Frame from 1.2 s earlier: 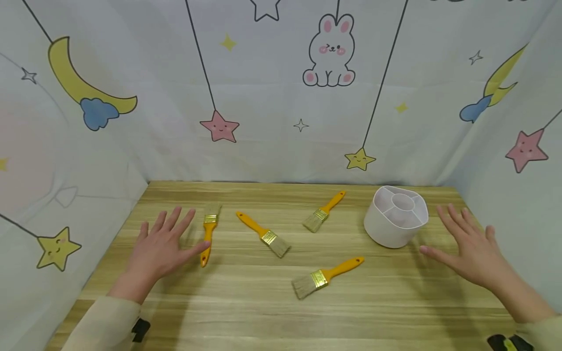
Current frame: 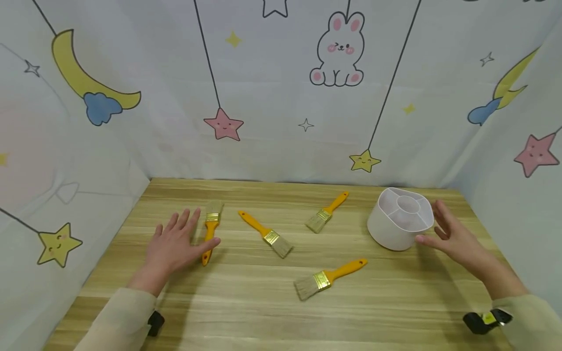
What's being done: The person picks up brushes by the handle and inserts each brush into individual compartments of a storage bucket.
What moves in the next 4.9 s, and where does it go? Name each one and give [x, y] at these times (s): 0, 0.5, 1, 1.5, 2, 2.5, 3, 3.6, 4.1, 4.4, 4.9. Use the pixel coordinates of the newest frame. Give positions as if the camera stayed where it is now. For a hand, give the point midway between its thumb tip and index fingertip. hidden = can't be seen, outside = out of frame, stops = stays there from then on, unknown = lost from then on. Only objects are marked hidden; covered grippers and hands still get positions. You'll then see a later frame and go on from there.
right hand: [420, 215] [416, 215] [412, 214] stops

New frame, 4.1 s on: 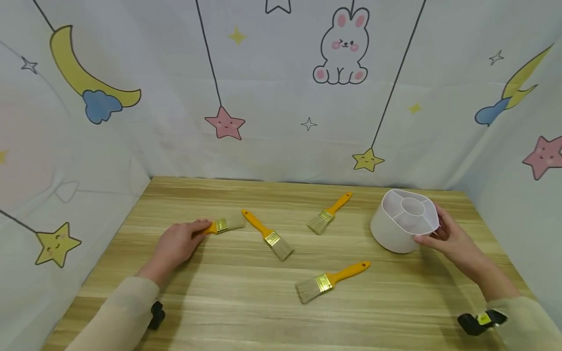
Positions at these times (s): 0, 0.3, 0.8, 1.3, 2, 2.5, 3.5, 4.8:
small orange-handled paintbrush: [212, 228] [214, 228] [212, 227] [209, 222] [226, 205] [259, 191] [330, 174] [380, 164]
left hand: [206, 227] [206, 227] [205, 225] [201, 222] [218, 206] [252, 194] [323, 176] [374, 166]

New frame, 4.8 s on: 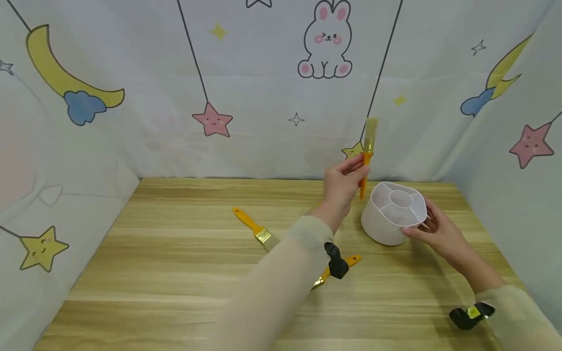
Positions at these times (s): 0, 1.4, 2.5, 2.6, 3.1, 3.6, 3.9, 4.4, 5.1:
small orange-handled paintbrush: [367, 159] [384, 174] [392, 180] [391, 181] [391, 186] [387, 189] stops
left hand: [362, 161] [377, 177] [382, 187] [382, 188] [381, 193] [379, 193] [377, 191] [365, 183] [326, 177]

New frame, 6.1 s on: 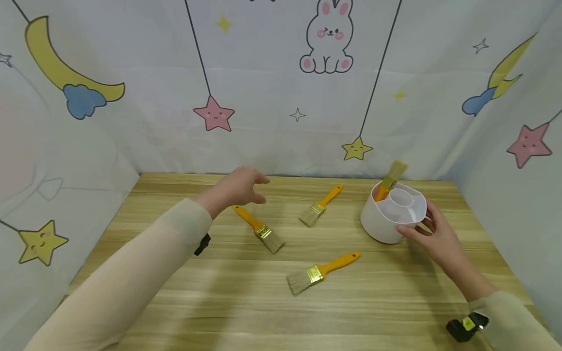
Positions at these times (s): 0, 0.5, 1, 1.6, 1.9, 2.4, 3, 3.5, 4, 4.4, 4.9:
orange-handled paintbrush: [260, 228] [260, 228] [260, 228] [260, 228] [257, 227] [256, 227] [256, 230] [258, 225] [267, 216] [286, 208] [313, 200]
left hand: [263, 191] [253, 202] [252, 215] [252, 220] [254, 223] [253, 227] [254, 229] [255, 227] [264, 218] [282, 210] [308, 202]
right hand: [402, 210] [402, 212] [411, 211] [413, 209] [410, 210] [409, 210] [407, 209] [406, 208] stops

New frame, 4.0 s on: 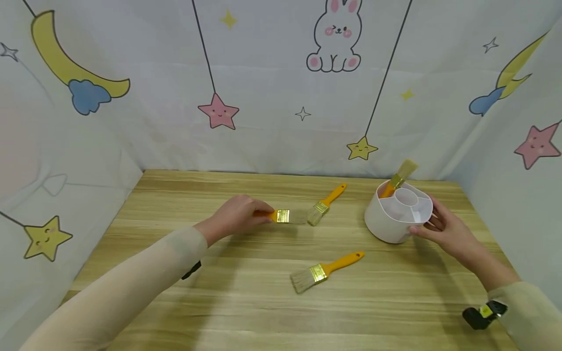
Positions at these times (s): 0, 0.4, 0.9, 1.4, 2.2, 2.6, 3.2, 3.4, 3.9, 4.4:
orange-handled paintbrush: [275, 215] [294, 207] [320, 199] [350, 193] [387, 182] [404, 175] [417, 168] [421, 167] [429, 163] [425, 164]
left hand: [269, 217] [286, 209] [313, 202] [340, 196] [379, 187] [395, 181] [411, 172] [415, 172] [422, 166] [420, 167]

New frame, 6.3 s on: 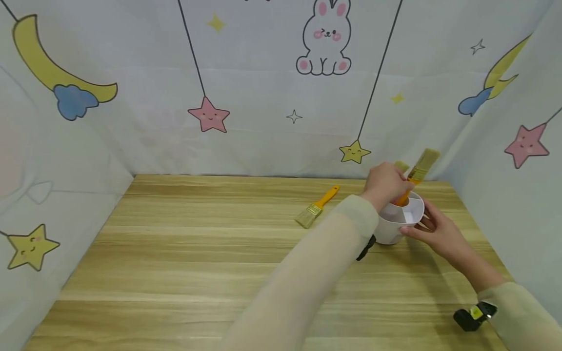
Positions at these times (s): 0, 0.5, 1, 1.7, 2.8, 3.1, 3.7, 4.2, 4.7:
orange-handled paintbrush: [411, 183] [408, 191] [404, 199] stops
small orange-handled paintbrush: [318, 207] [318, 207] [318, 207] [318, 207] [318, 207] [317, 208] [317, 211] [304, 221] [294, 223]

